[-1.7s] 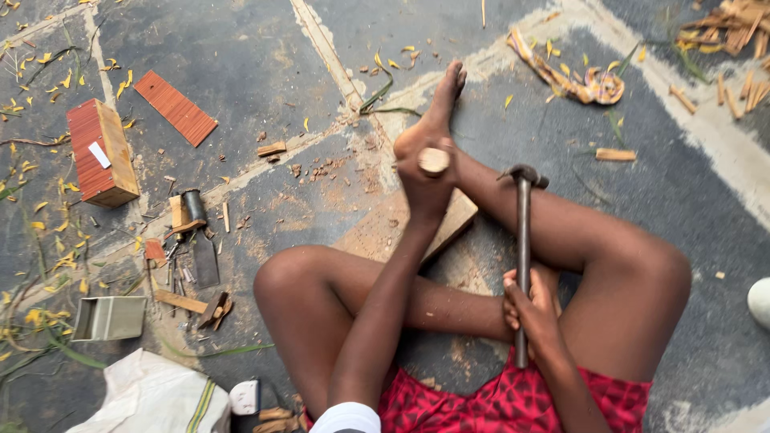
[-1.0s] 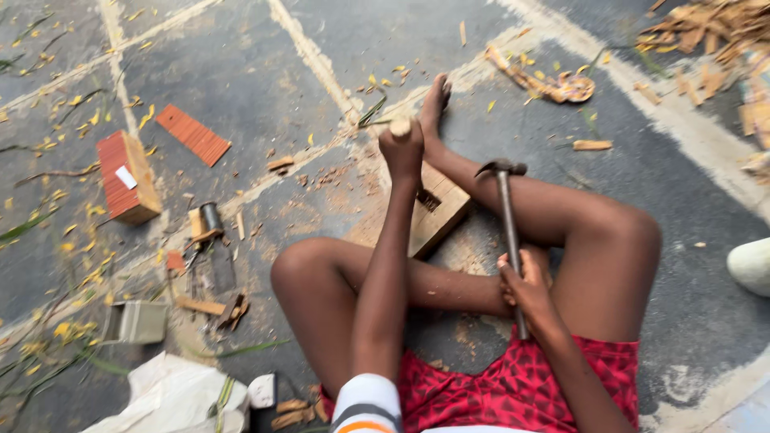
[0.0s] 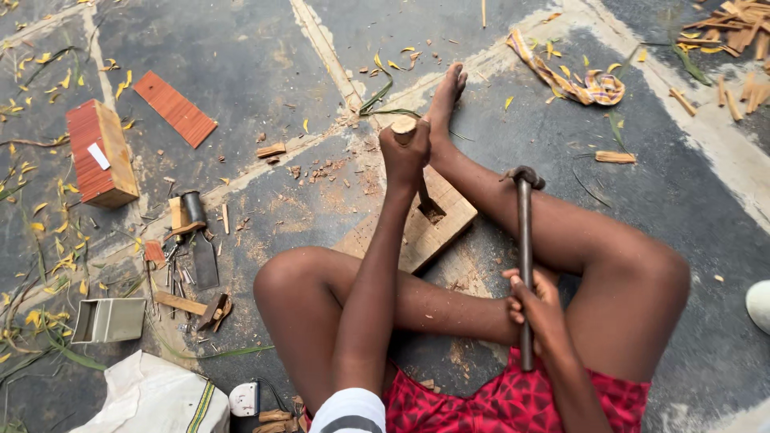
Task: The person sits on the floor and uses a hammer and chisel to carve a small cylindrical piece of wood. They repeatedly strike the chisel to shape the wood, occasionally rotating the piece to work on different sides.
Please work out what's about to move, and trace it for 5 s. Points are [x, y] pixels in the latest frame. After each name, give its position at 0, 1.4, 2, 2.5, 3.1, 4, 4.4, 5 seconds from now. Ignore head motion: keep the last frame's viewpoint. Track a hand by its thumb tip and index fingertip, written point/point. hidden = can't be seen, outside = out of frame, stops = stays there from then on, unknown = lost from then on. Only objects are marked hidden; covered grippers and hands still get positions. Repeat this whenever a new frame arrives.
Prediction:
metal claw hammer: [526, 250] [462, 31] [476, 54] [484, 68] [555, 70] [590, 256] [586, 253] [571, 259]
wooden-handled chisel: [416, 168] [425, 148] [431, 154] [426, 151] [433, 154] [427, 145] [455, 158] [468, 177]
left hand: [426, 119]/[425, 135] [438, 109]/[432, 118] [439, 111]/[432, 118] [436, 111]/[427, 123] [441, 110]/[436, 121] [425, 97]/[424, 121] [469, 144]/[465, 151] [458, 127]/[456, 144]
right hand: [513, 280]/[506, 276] [431, 75]/[447, 41] [440, 77]/[481, 48] [429, 88]/[472, 53] [558, 99]/[591, 99] [602, 305]/[606, 298] [593, 300]/[602, 295] [584, 305]/[594, 297]

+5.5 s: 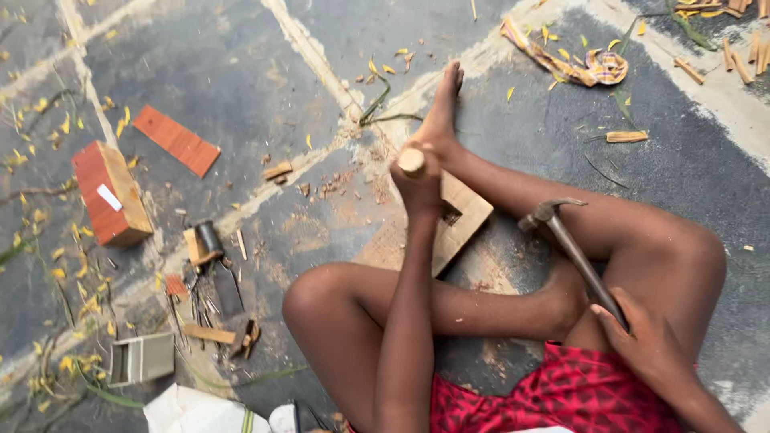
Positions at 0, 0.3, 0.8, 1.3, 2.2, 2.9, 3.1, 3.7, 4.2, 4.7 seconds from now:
metal claw hammer: [581, 262] [582, 259] [579, 267] [609, 267] [471, 9] [462, 36] [463, 31] [466, 15] [530, 51] [542, 274]
wooden-handled chisel: [420, 177] [404, 179] [414, 182] [414, 169] [425, 156] [426, 157] [425, 154] [435, 160] [436, 159] [428, 160]
left hand: [423, 142]/[426, 156] [382, 133]/[383, 146] [416, 142]/[414, 151] [393, 116]/[397, 131] [422, 108]/[421, 119] [425, 105]/[423, 115] [426, 105]/[425, 118] [428, 109]/[428, 119] [435, 109]/[432, 122] [422, 108]/[415, 125]
right hand: [593, 307]/[602, 301] [597, 305]/[601, 295] [589, 314]/[595, 300] [608, 296]/[608, 291] [406, 90]/[425, 69] [422, 77]/[450, 50] [427, 74]/[451, 50] [431, 76]/[460, 48] [478, 107]/[488, 89] [549, 329]/[557, 292]

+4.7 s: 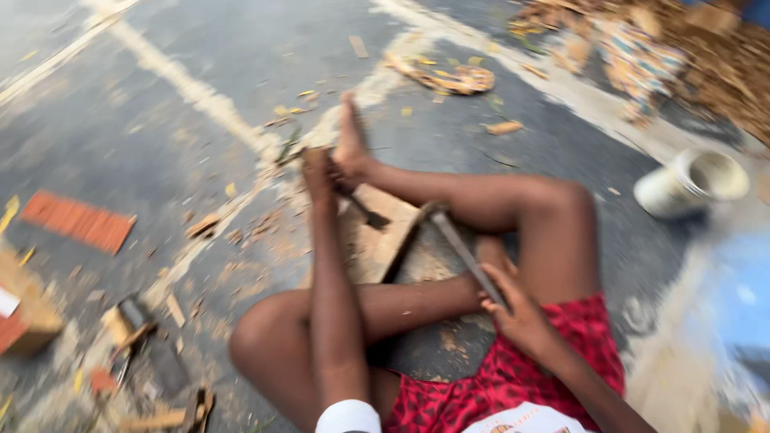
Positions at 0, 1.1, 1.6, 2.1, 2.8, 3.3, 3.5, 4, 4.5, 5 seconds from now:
metal claw hammer: [469, 259] [476, 279] [476, 279] [476, 279] [476, 279] [476, 279] [476, 279] [439, 255] [441, 262] [442, 281]
wooden-handled chisel: [344, 192] [339, 183] [334, 190] [331, 193] [329, 198] [332, 190] [329, 197] [323, 189] [367, 217] [321, 237]
white extension socket box with charger: hidden hidden [703, 395] [687, 389] [682, 409] [688, 415] [688, 415] hidden hidden hidden
left hand: [325, 148]/[323, 164] [325, 146]/[322, 156] [321, 155]/[316, 166] [317, 156]/[315, 165] [313, 162]/[309, 175] [318, 155]/[317, 168] [312, 160]/[312, 173] [293, 135]/[284, 139] [386, 197]/[373, 204] [312, 201]/[309, 220]
right hand: [490, 303]/[485, 269] [317, 155]/[357, 93] [356, 121]/[364, 115] [661, 365]/[677, 326] [687, 417]/[699, 408] [717, 419]/[704, 394] [692, 332]/[674, 298] [435, 294]/[439, 252] [449, 291]/[437, 252] [443, 293]/[436, 258]

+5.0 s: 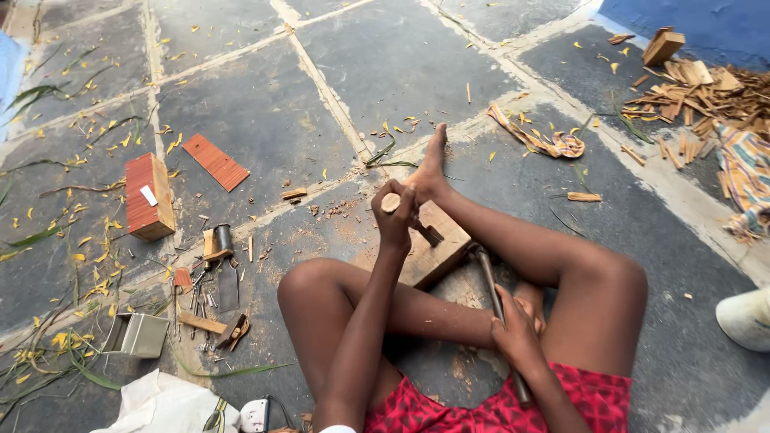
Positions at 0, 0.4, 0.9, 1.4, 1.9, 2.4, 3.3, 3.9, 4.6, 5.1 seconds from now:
metal claw hammer: [498, 310] [490, 285] [484, 301] [479, 304] [553, 232] [564, 226] [598, 213] [560, 331] [550, 332] [551, 336]
wooden-handled chisel: [409, 218] [420, 209] [420, 203] [426, 201] [434, 194] [449, 199] [439, 203] [456, 218] [469, 217] [420, 197]
left hand: [413, 187]/[405, 201] [431, 170]/[425, 186] [429, 166]/[423, 180] [442, 168]/[430, 182] [455, 178]/[446, 185] [469, 184]/[457, 188] [468, 197]/[455, 190] [467, 192]/[460, 186] [507, 198]/[509, 187] [433, 168]/[438, 163]
right hand: [495, 318]/[499, 283] [492, 311]/[498, 275] [482, 321]/[483, 289] [473, 311]/[470, 303] [549, 256]/[549, 262] [547, 253]/[546, 267] [590, 248]/[576, 278] [558, 349]/[553, 369] [548, 338]/[544, 357] [547, 342]/[544, 360]

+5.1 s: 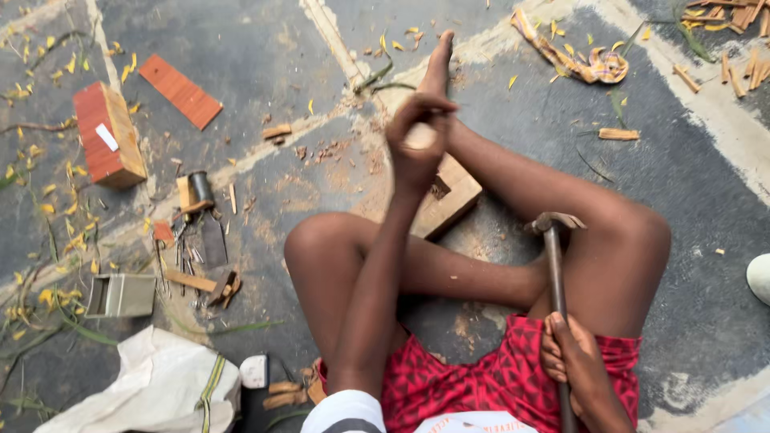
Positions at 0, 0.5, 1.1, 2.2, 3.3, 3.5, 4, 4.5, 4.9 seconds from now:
metal claw hammer: [558, 303] [557, 305] [553, 295] [516, 227] [552, 234] [686, 285] [599, 296] [577, 303] [540, 287]
wooden-handled chisel: [425, 154] [428, 154] [408, 158] [459, 155] [475, 163] [474, 163] [427, 147] [462, 177] [470, 192]
left hand: [443, 115]/[449, 109] [448, 115]/[451, 106] [427, 111]/[422, 93] [509, 156]/[492, 147] [518, 164]/[497, 162] [517, 165]/[501, 164] [464, 116]/[453, 125] [506, 171]/[487, 176] [514, 204]/[494, 195]
right hand: [556, 315]/[551, 333] [553, 320]/[548, 336] [545, 315]/[546, 331] [515, 265]/[506, 274] [558, 273]/[548, 293] [668, 314]/[631, 330] [596, 324]/[574, 345] [573, 336]/[553, 357] [537, 323]/[523, 336]

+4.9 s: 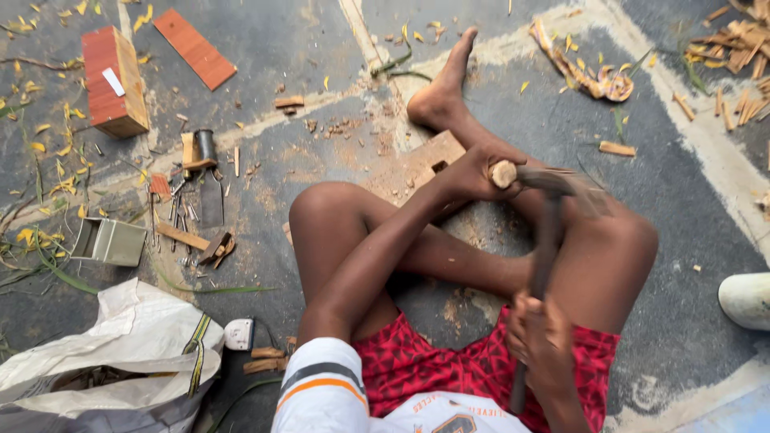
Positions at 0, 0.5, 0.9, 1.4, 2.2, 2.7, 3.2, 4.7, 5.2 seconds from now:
metal claw hammer: [541, 271] [544, 273] [522, 271] [525, 259] [735, 357] [753, 367] [741, 385] [581, 307] [554, 284]
wooden-handled chisel: [485, 174] [486, 179] [488, 174] [484, 168] [491, 175] [491, 175] [491, 175] [473, 157] [476, 159]
left hand: [525, 189]/[507, 179] [525, 195]/[513, 181] [518, 191]/[520, 177] [519, 188]/[523, 173] [522, 197]/[509, 185] [517, 193]/[507, 182] [517, 194]/[507, 182] [515, 163]/[498, 159] [478, 179]/[494, 132]
right hand: [537, 303]/[522, 317] [536, 298]/[519, 309] [526, 305]/[518, 305] [537, 293]/[517, 300] [704, 342]/[665, 337] [727, 346]/[679, 351] [683, 382]/[666, 361] [571, 334]/[566, 344] [544, 280]/[543, 298]

